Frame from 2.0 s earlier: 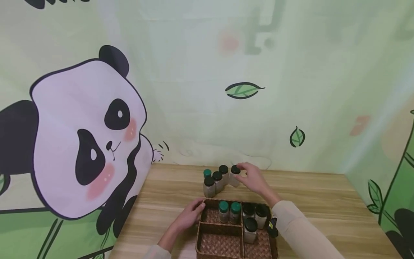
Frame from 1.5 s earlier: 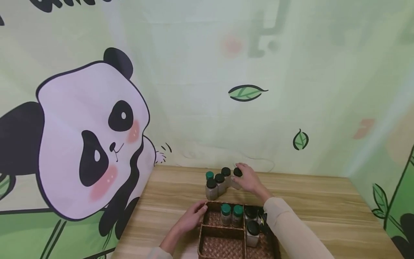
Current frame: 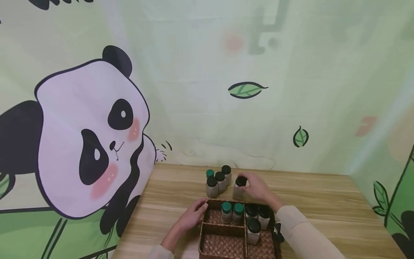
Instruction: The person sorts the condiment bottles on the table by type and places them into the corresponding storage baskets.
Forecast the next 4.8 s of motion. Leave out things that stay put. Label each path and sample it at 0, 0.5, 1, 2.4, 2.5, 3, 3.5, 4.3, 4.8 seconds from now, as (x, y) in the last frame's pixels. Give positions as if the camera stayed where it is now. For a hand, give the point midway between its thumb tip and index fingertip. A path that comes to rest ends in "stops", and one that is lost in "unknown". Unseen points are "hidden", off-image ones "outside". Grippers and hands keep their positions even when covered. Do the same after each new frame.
black-capped spice jar: (239, 188) (255, 183) (269, 204) (268, 229) (268, 229) (266, 234) stops
right hand: (234, 178) (250, 173) (262, 192) (258, 216) (258, 217) (256, 220) (258, 213) (265, 198) (262, 201)

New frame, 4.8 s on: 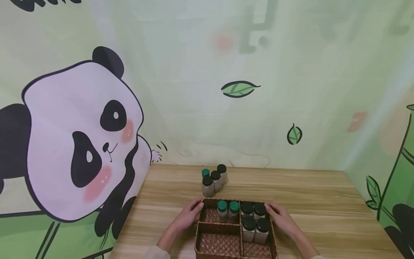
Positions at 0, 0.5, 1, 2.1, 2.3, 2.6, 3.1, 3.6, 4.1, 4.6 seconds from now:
left hand: (202, 195) (202, 195) (200, 188) (210, 171) (211, 174) (210, 176) (210, 177) (209, 178) (206, 168) (213, 172)

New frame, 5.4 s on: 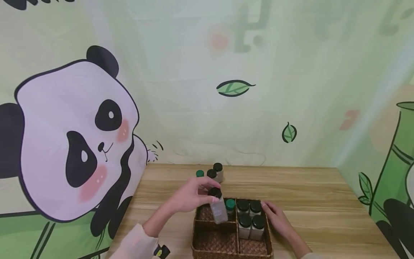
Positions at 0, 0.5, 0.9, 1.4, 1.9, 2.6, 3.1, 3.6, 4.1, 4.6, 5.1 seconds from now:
black-capped spice jar: (217, 206) (228, 219) (230, 227) (231, 236) stops
black-capped spice jar: (212, 176) (212, 176) (212, 176) (212, 176) (212, 176) (212, 176) (212, 176) (212, 178) (213, 179) (217, 186) (221, 191)
left hand: (217, 188) (227, 201) (231, 211) (234, 224) (232, 226) (231, 214) (213, 175) (213, 171) (213, 172) (217, 176) (221, 182)

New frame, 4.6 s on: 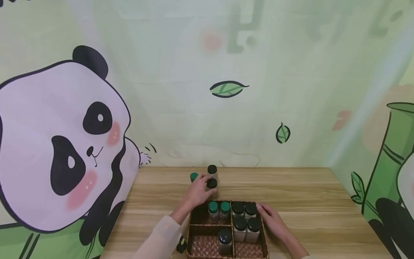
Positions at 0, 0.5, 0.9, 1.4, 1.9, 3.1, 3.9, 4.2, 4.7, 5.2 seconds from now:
black-capped spice jar: (212, 189) (216, 194) (214, 193) (212, 193) (207, 188) (211, 220) (212, 233) (211, 237) (211, 242) (211, 242)
left hand: (212, 178) (216, 184) (215, 184) (213, 184) (208, 177) (212, 203) (214, 215) (213, 222) (213, 230) (218, 222)

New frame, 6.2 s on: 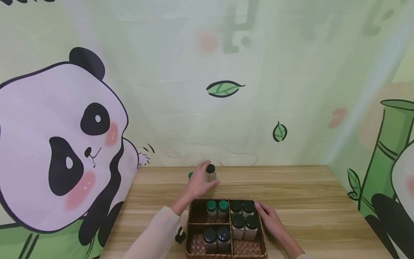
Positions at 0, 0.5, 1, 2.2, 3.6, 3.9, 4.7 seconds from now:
black-capped spice jar: (211, 173) (212, 174) (212, 174) (214, 186) (201, 213) (198, 219) (196, 220)
left hand: (212, 167) (212, 165) (213, 168) (214, 175) (203, 198) (199, 205) (197, 204)

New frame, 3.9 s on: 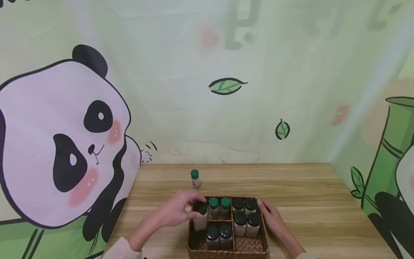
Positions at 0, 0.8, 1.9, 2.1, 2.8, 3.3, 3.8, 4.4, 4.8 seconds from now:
black-capped spice jar: (200, 216) (198, 217) (198, 236) stops
left hand: (202, 202) (200, 202) (203, 224) (202, 226) (204, 209) (199, 170) stops

